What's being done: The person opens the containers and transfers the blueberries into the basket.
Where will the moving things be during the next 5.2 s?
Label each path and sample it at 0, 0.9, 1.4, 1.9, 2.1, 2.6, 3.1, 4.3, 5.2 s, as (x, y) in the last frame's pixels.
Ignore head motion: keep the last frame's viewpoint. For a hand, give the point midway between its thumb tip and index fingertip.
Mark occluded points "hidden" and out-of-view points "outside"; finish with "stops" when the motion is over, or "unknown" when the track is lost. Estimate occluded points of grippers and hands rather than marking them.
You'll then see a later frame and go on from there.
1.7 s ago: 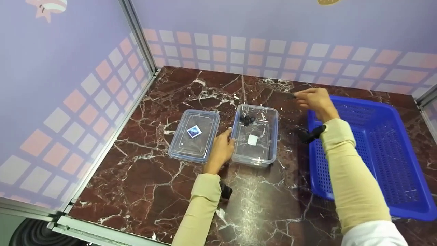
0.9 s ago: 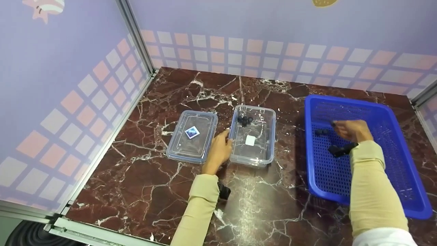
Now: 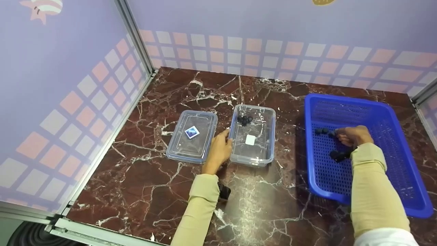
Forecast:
dark blueberry: (244, 123) (244, 123) (244, 123) (244, 123) (243, 123) (242, 123) (242, 121) (284, 96) (336, 123)
right hand: (333, 128) (277, 94) (253, 109) (247, 118) (246, 119) (244, 118) (242, 120) (284, 95) (333, 119)

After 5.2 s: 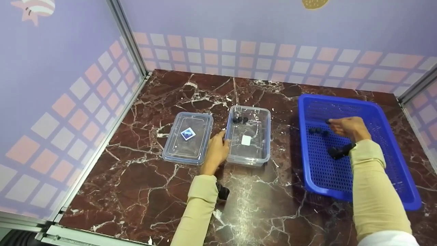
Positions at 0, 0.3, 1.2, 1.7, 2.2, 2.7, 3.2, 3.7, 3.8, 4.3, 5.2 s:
dark blueberry: (328, 122) (334, 131) (335, 138) stops
right hand: (326, 118) (333, 128) (333, 134) (335, 132) (320, 104) (271, 101) (249, 113) (247, 117) (247, 117) (244, 119) (241, 121)

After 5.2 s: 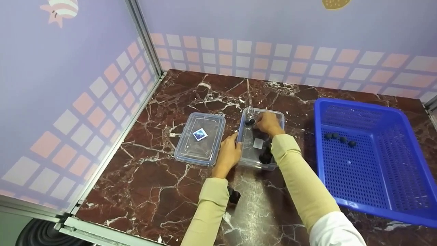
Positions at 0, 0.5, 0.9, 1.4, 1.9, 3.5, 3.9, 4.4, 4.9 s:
dark blueberry: (255, 124) (255, 119) (264, 112) (290, 100) (327, 107) (359, 141) stops
right hand: (253, 123) (254, 115) (263, 108) (290, 98) (324, 104) unknown

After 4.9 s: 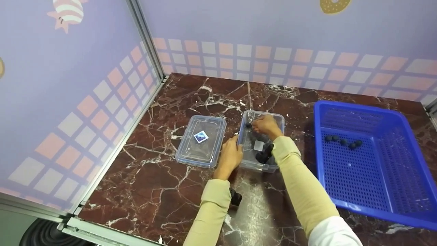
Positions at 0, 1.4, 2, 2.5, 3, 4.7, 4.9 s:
dark blueberry: (249, 126) (248, 129) (251, 129) (258, 121) (287, 111) (327, 148) (327, 148)
right hand: (250, 122) (248, 132) (249, 131) (256, 116) (285, 105) unknown

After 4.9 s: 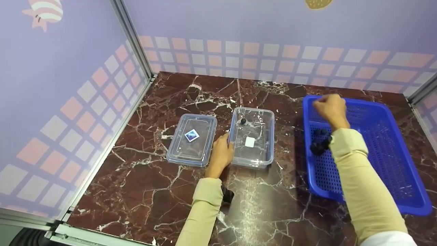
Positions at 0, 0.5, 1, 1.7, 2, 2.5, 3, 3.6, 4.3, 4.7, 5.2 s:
dark blueberry: (243, 121) (243, 121) (243, 121) (242, 122) (240, 124) (239, 126) (236, 130) (240, 127) (258, 114) (279, 110) (312, 112)
right hand: (312, 103) (266, 103) (247, 119) (240, 119) (239, 118) (235, 121) (233, 125) (237, 124) (256, 111) (277, 105) (309, 109)

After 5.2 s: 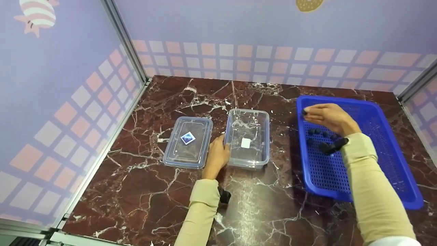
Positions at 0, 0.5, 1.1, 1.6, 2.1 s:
dark blueberry: (305, 112) (319, 130) (321, 142) (315, 147) hidden
right hand: (303, 108) (317, 125) (318, 136) (318, 135) (317, 131)

